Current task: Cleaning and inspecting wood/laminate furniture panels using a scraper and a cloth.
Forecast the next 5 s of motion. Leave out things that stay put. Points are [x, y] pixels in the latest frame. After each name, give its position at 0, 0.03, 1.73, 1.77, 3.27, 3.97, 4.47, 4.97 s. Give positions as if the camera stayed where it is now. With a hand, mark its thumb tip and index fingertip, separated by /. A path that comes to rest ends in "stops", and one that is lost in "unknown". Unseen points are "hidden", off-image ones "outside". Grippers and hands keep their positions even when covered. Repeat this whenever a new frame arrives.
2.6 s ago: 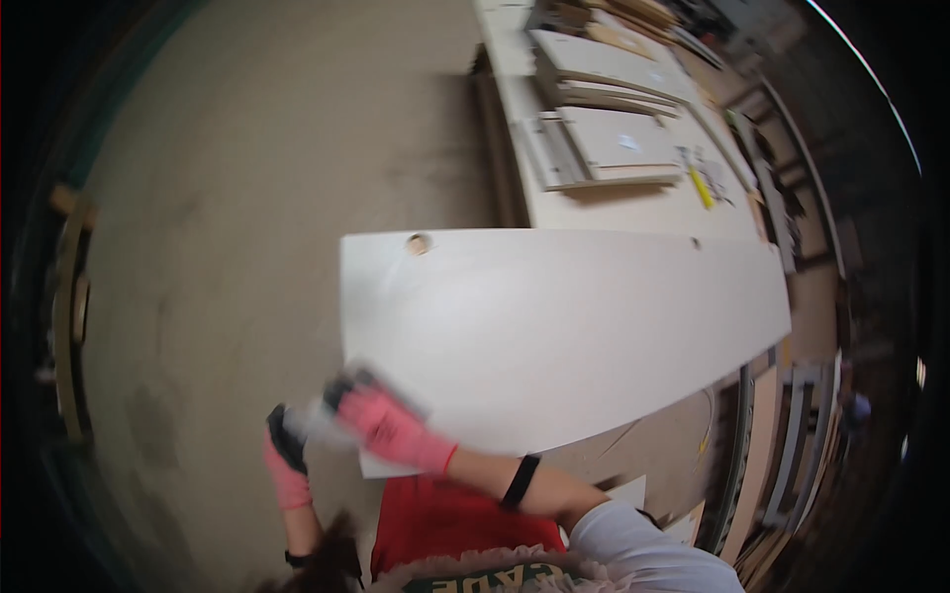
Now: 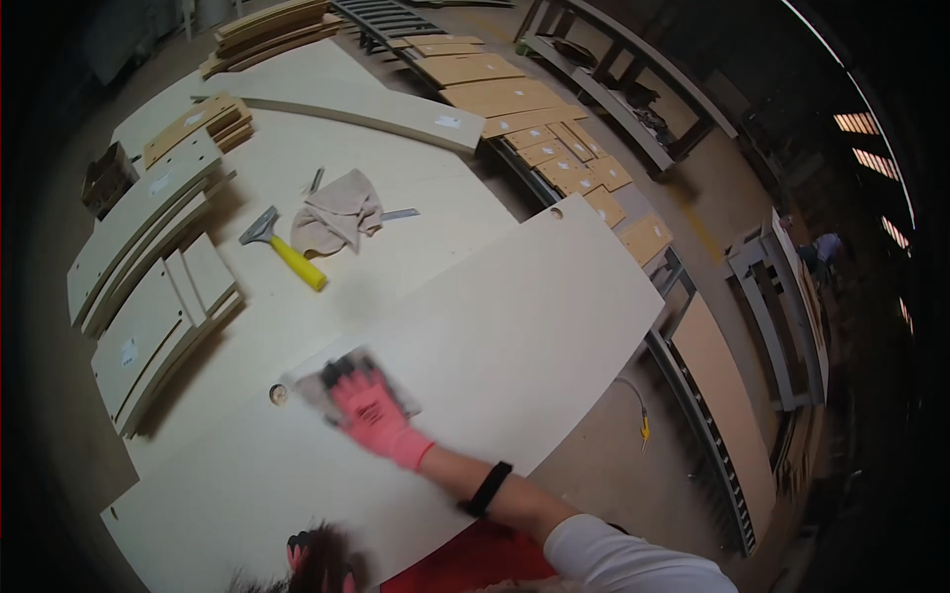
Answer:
grey wiping cloth: [344, 385] [321, 427] [671, 335] [667, 323] [576, 239] [554, 213] [661, 380] [597, 363]
left hand: [355, 572]/[325, 544] [344, 564]/[316, 538] [453, 514]/[434, 483] [453, 512]/[434, 481] [446, 506]/[436, 518] [460, 513]/[445, 491] [461, 490]/[442, 465] [442, 504]/[420, 479]
right hand: [340, 425]/[339, 383] [324, 453]/[318, 416] [666, 343]/[666, 335] [657, 344]/[662, 334] [569, 254]/[578, 235] [545, 220]/[558, 197] [673, 363]/[659, 361] [603, 391]/[602, 374]

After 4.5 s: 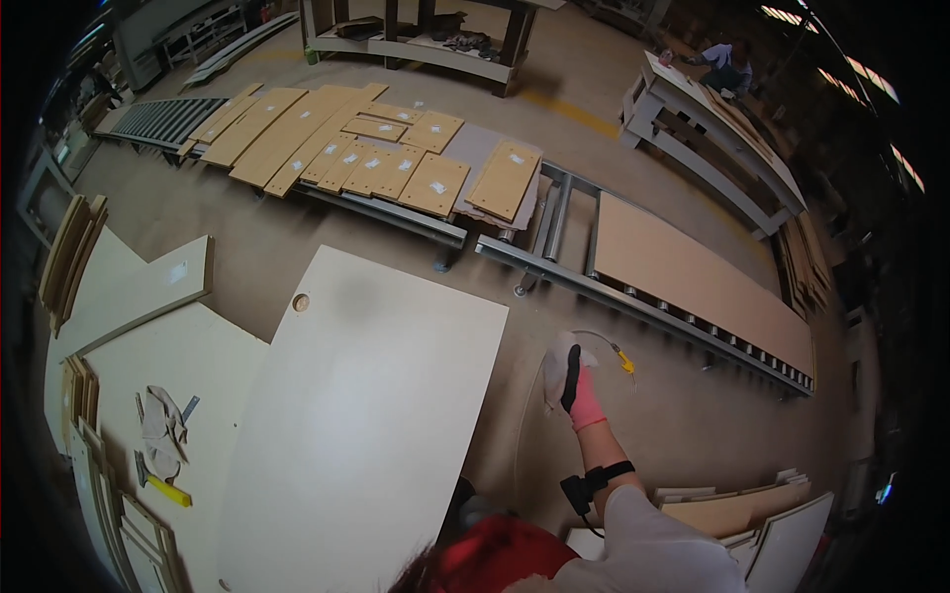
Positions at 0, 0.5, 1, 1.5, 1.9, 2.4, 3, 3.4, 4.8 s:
large white laminate panel: [341, 497] [341, 497] outside [204, 505] [242, 503] [287, 538] [317, 534] [326, 526] [325, 497]
grey wiping cloth: [564, 371] [450, 422] [526, 485] [334, 426] [355, 389] [404, 407] [421, 406] [430, 404] [436, 373]
left hand: outside/[349, 592] outside outside unknown
right hand: [566, 346]/[553, 344] [474, 451]/[467, 427] [482, 463]/[468, 412] [394, 372]/[310, 342] [383, 362]/[349, 348] [422, 379]/[393, 368] [436, 377]/[407, 375] [444, 377]/[419, 375] [456, 394]/[459, 351]

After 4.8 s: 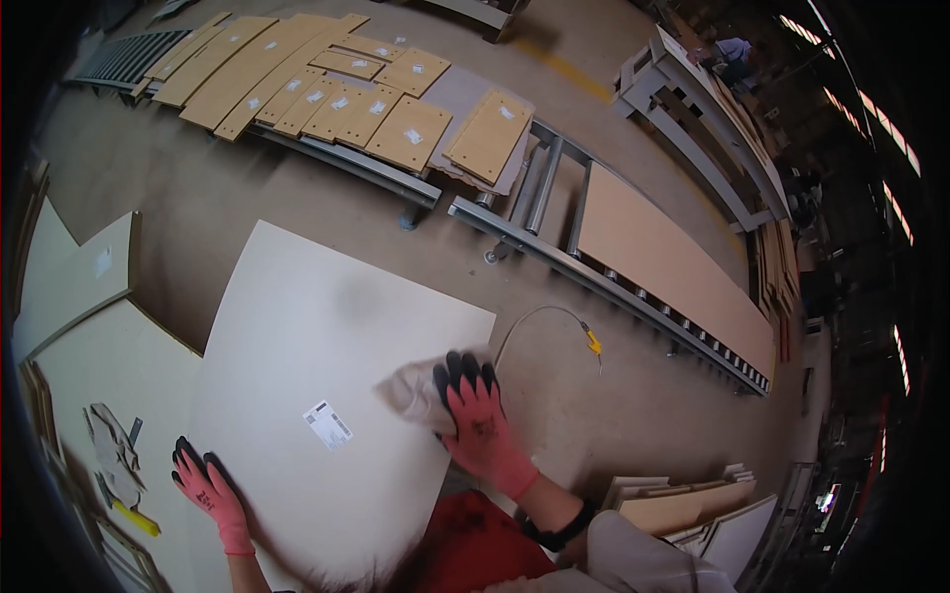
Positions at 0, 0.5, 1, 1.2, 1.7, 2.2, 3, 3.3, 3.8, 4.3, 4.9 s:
grey wiping cloth: [426, 393] [361, 285] [210, 370] [222, 398] [477, 317] [251, 253] [582, 359] [438, 374] [238, 317] [212, 550] [214, 554]
left hand: [212, 463]/[183, 444] [223, 460]/[191, 444] [218, 466]/[189, 450] [211, 472]/[183, 459] [217, 455]/[190, 438] [213, 449]/[193, 438] [206, 456]/[185, 441] [254, 550]/[224, 538] outside outside outside
right hand: [448, 417]/[457, 369] [371, 313]/[359, 249] [209, 403]/[195, 358] [226, 423]/[207, 378] [478, 347]/[490, 300] [241, 279]/[249, 237] [605, 354]/[566, 348] [461, 388]/[448, 349] [252, 345]/[247, 298] [234, 554]/[199, 527] [235, 563]/[205, 537]

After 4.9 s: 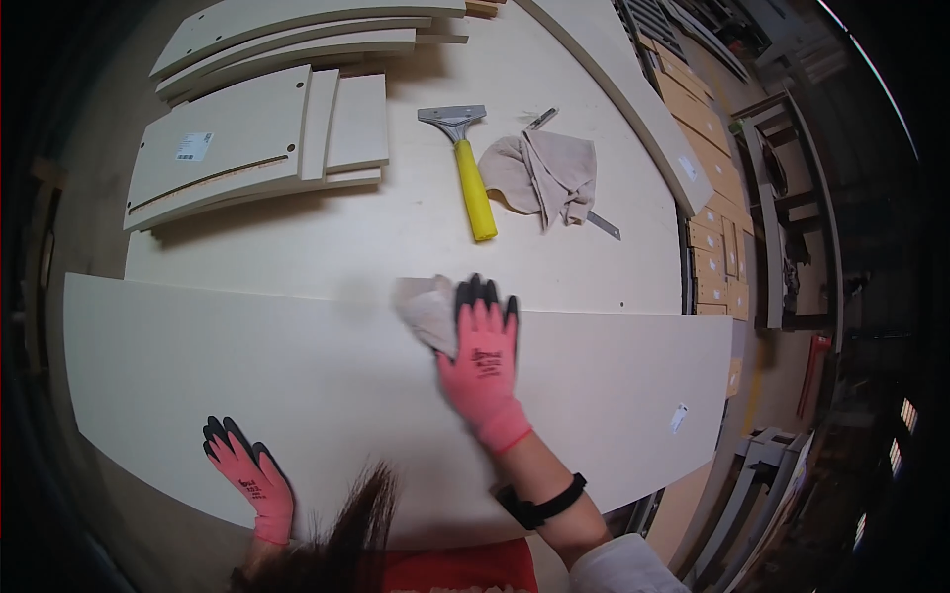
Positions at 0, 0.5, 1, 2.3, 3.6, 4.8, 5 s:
large white laminate panel: [408, 423] [408, 423] [408, 423] [130, 376] [150, 372] [125, 352] [147, 352]
grey wiping cloth: [438, 314] [362, 298] [603, 312] [253, 286] [174, 287] [79, 323] [107, 432]
left hand: [257, 447]/[227, 421] [258, 448]/[226, 418] [235, 455]/[200, 429] [87, 398]/[97, 408] [107, 422]/[118, 430] [106, 426]/[123, 422] [122, 436]/[138, 427]
right hand: [447, 351]/[473, 304] [383, 333]/[395, 280] [594, 339]/[623, 318] [254, 325]/[266, 285] [172, 323]/[173, 286] [80, 330]/[77, 312] [103, 449]/[99, 435]

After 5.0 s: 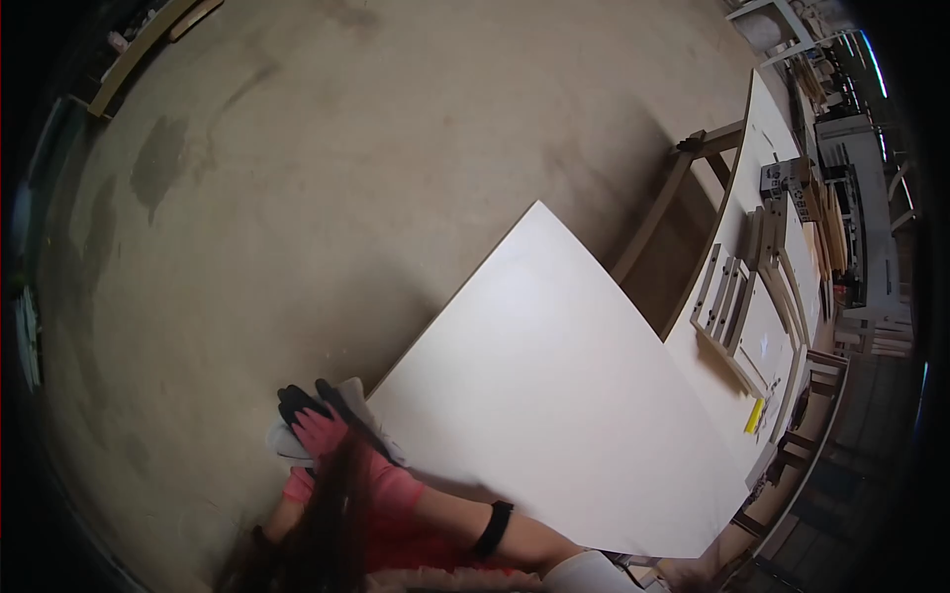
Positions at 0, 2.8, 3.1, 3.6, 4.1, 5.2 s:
large white laminate panel: [616, 415] [596, 429] [587, 410] [597, 422] [592, 432] [566, 432]
grey wiping cloth: [334, 425] [350, 442] [465, 474] [320, 417] [399, 427] [410, 479]
left hand: [331, 418]/[363, 410] [376, 441]/[377, 416] [345, 395]/[374, 392] [363, 401]/[380, 390] [347, 390]/[368, 368] [355, 380]/[390, 384]
right hand: [309, 448]/[291, 415] [382, 477]/[352, 437] [487, 501]/[488, 461] [328, 451]/[316, 402] [424, 450]/[446, 400] [414, 515]/[426, 474]

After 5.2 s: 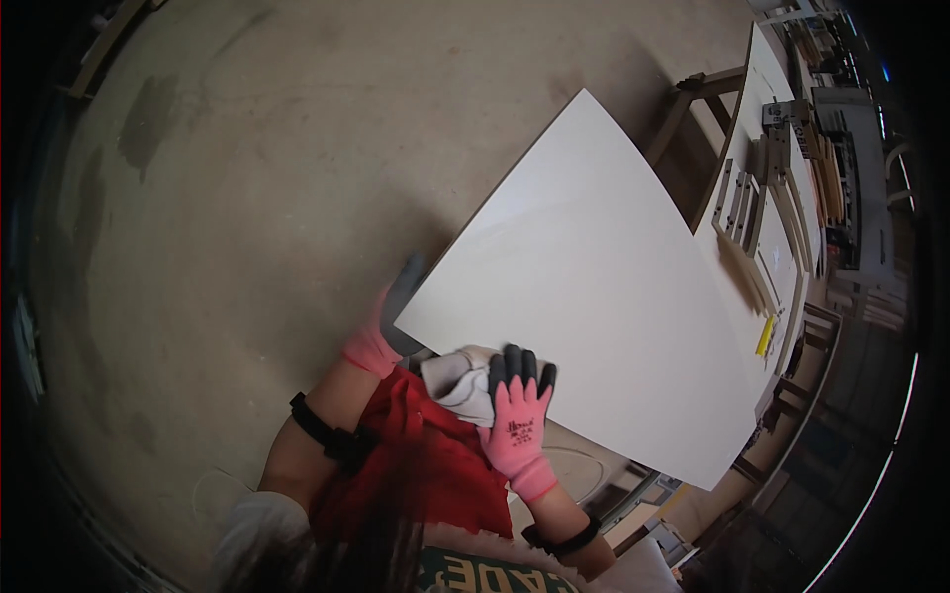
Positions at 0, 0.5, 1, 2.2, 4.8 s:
large white laminate panel: [631, 319] [630, 323] [619, 311] [629, 348] [638, 370]
grey wiping cloth: [472, 381] [479, 162] [435, 322] [557, 331] [423, 280]
left hand: [424, 263]/[460, 269] [435, 295]/[459, 275] [392, 266]/[416, 267] [438, 228]/[447, 240] [459, 142]/[472, 131]
right hand: [475, 424]/[490, 373] [474, 210]/[501, 152] [450, 374]/[481, 325] [547, 357]/[590, 323] [399, 278]/[412, 242]

